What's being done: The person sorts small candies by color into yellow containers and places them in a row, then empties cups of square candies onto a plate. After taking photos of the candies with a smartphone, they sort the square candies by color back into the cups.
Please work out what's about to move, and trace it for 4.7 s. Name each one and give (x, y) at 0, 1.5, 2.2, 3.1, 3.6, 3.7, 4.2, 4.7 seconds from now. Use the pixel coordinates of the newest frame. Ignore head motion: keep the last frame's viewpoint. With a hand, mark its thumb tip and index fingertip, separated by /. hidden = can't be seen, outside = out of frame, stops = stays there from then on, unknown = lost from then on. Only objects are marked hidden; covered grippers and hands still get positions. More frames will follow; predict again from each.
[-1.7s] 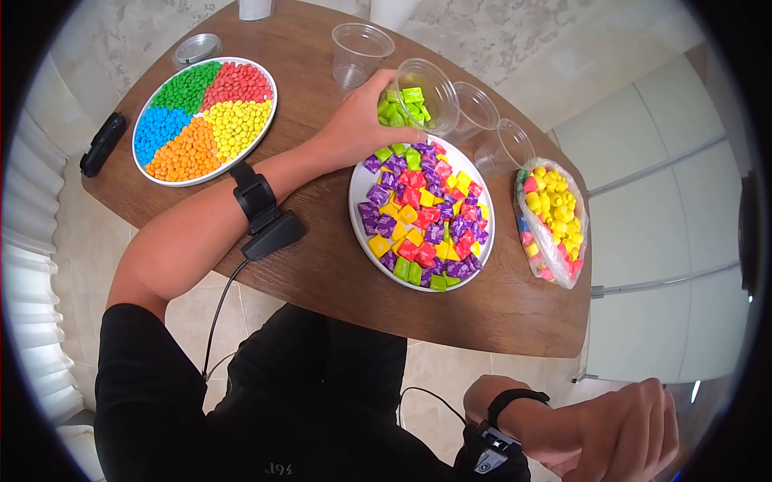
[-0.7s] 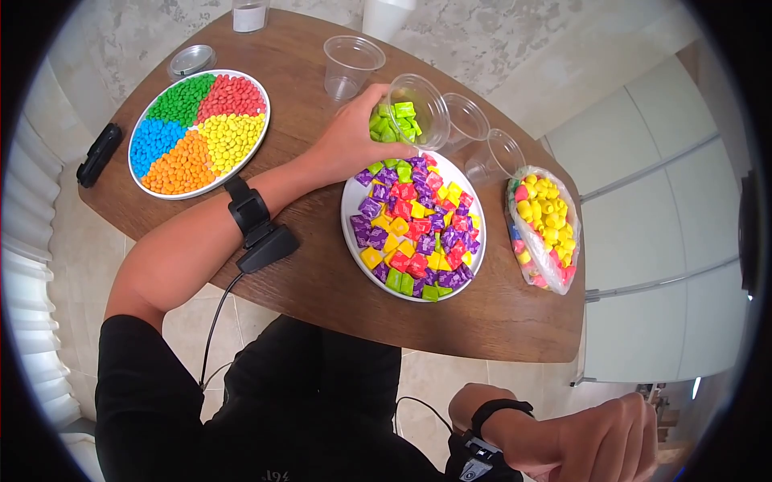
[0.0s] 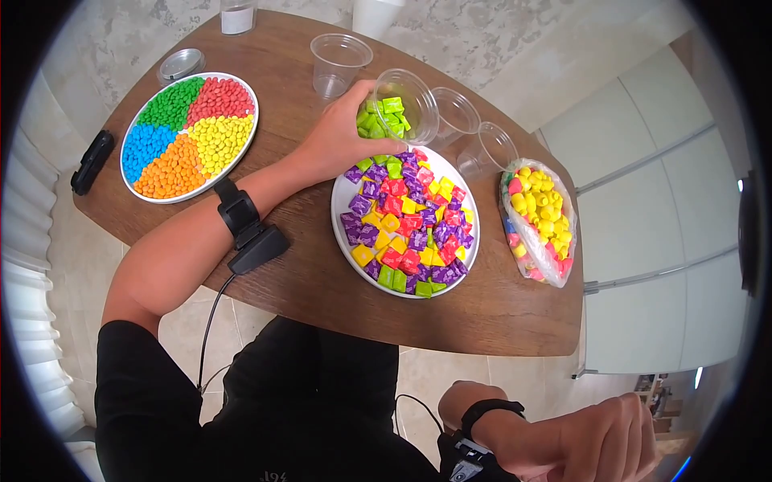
clear plastic cup with green candies: (396, 111) (368, 110) stops
left hand: (403, 147)/(387, 91) (350, 238)/(304, 122) (217, 384)/(224, 388) (222, 414)/(225, 404) (221, 417)/(222, 421) (222, 417)/(222, 420) (222, 419)/(219, 417) (218, 407)/(220, 402)

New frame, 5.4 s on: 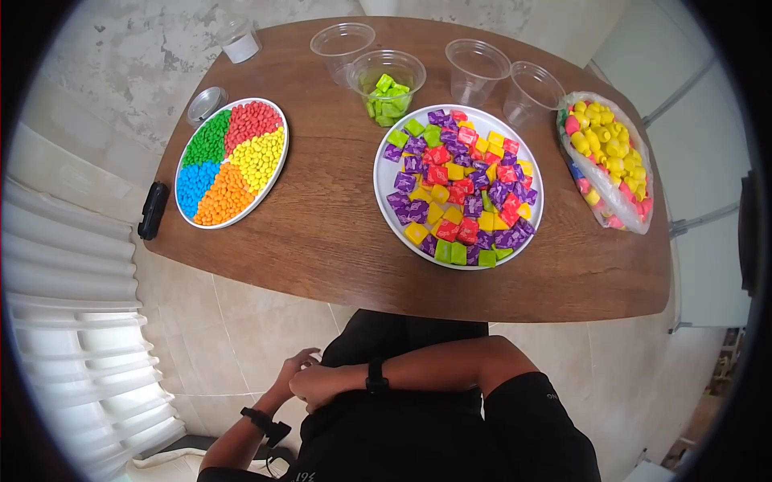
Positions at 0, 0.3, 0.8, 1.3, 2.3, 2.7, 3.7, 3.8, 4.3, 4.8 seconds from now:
smartphone in an orange case: hidden hidden hidden hidden (297, 363) (296, 363) (298, 351) (299, 350) (303, 343) (307, 338)
left hand: (317, 371)/(319, 366) (313, 394)/(318, 377) (328, 382)/(326, 359) (327, 371)/(325, 352) (299, 376)/(304, 365) (264, 358)/(303, 358) (262, 335)/(318, 334) (266, 335)/(320, 332) (266, 333)/(323, 330) (315, 372)/(311, 353)
right hand: (316, 407)/(318, 397) (307, 370)/(311, 360) (298, 352)/(309, 347) (294, 338)/(307, 333) (271, 323)/(293, 334) (267, 328)/(289, 335) (261, 323)/(277, 330) (261, 319)/(278, 328) (268, 304)/(281, 321) (278, 297)/(287, 311)

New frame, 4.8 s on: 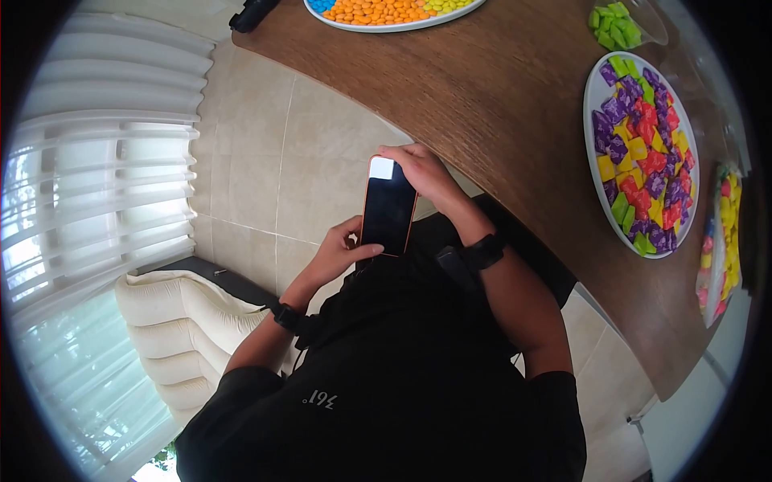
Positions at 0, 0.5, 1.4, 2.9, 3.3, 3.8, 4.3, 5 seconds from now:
smartphone in an orange case: (388, 206) (387, 207) (374, 209) stops
left hand: (377, 248)/(381, 224) (380, 232)/(386, 228) (336, 173)/(401, 196) (338, 175)/(398, 184) (341, 174)/(399, 182) (378, 245)/(372, 203) (385, 250)/(374, 210) (384, 249)/(374, 214)
right hand: (380, 147)/(379, 166) (375, 151)/(376, 170) (368, 156)/(366, 168) (382, 153)/(379, 171) (385, 145)/(392, 177) (376, 161)/(373, 175) (384, 157)/(381, 167) (387, 155)/(383, 170)

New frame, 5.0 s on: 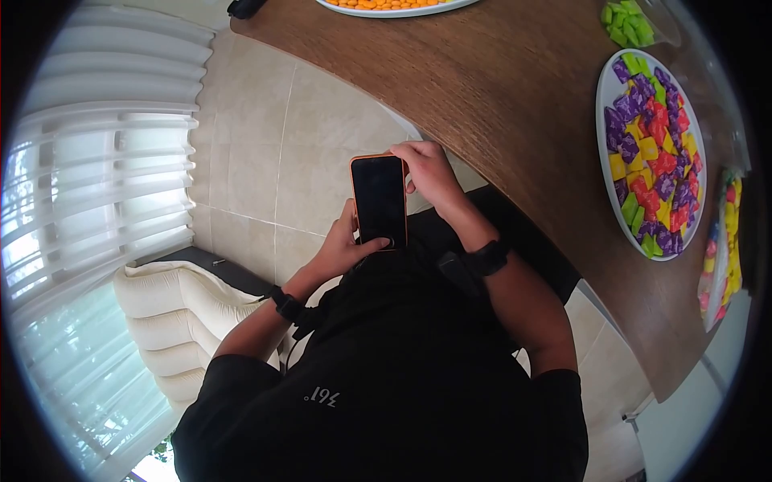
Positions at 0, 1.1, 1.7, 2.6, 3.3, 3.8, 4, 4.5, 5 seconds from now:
smartphone in an orange case: (380, 202) (338, 193) (357, 194) (355, 198) (338, 249) (358, 276) (366, 287) hidden hidden
left hand: (387, 241)/(376, 205) (309, 158)/(365, 170) (329, 159)/(378, 168) (320, 164)/(376, 177) (343, 263)/(348, 225) (401, 287)/(404, 250) (413, 270)/(412, 243) (412, 263)/(412, 232) (379, 229)/(400, 241)
right hand: (391, 145)/(387, 160) (380, 164)/(390, 185) (369, 234)/(375, 191) (388, 218)/(391, 174) (384, 243)/(397, 229) (388, 274)/(399, 267) (410, 256)/(419, 252) (456, 232)/(461, 238) (415, 192)/(420, 190)

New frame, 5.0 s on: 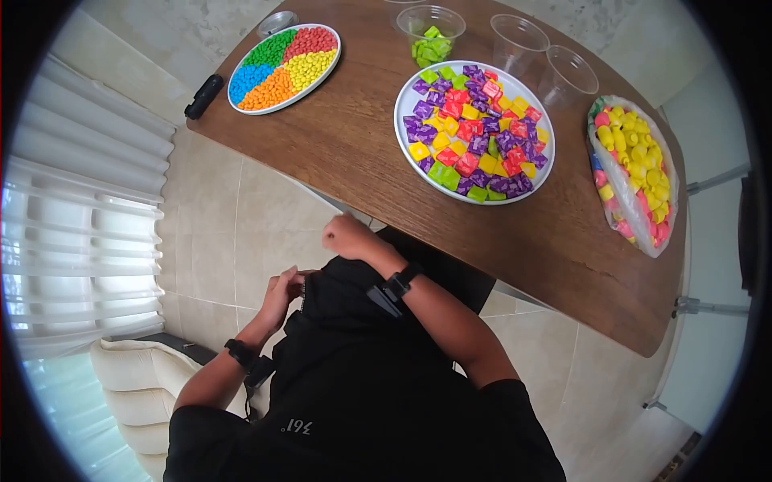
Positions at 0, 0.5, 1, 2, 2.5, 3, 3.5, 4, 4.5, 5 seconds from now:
left hand: (293, 268)/(314, 278) (311, 279)/(322, 276) (304, 282)/(311, 281) (301, 277)/(312, 271) (303, 279)/(302, 281) (303, 275)/(301, 276) (276, 317)/(274, 315) (290, 196)/(302, 153) (416, 73)/outside (435, 58)/outside
right hand: (321, 239)/(327, 239) (326, 262)/(328, 262) (324, 274)/(330, 269) (319, 265)/(319, 262) (325, 263)/(327, 260) (327, 263)/(329, 261) (323, 259)/(321, 261) (302, 242)/(303, 238) (585, 145)/(591, 148) (618, 136)/(617, 149)

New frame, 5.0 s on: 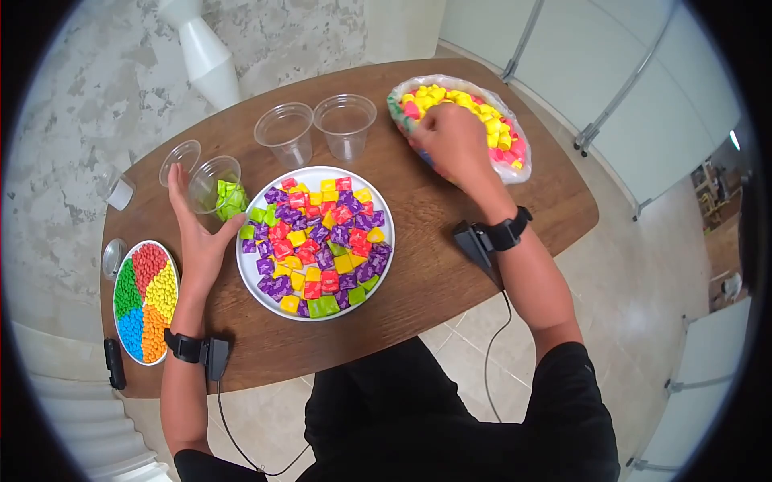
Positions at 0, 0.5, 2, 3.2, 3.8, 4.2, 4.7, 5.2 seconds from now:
plastic bag of yellow and pink candies: (464, 124) (453, 136) (471, 130) (469, 133) (466, 132) (471, 133) (486, 124) (484, 131)
right hand: (419, 129)/(426, 138) (453, 103)/(463, 110) (531, 132)/(526, 121) (509, 133)/(520, 125) (464, 148)/(470, 150) (420, 159)/(424, 131) (451, 125)/(452, 113) (392, 116)/(408, 119)

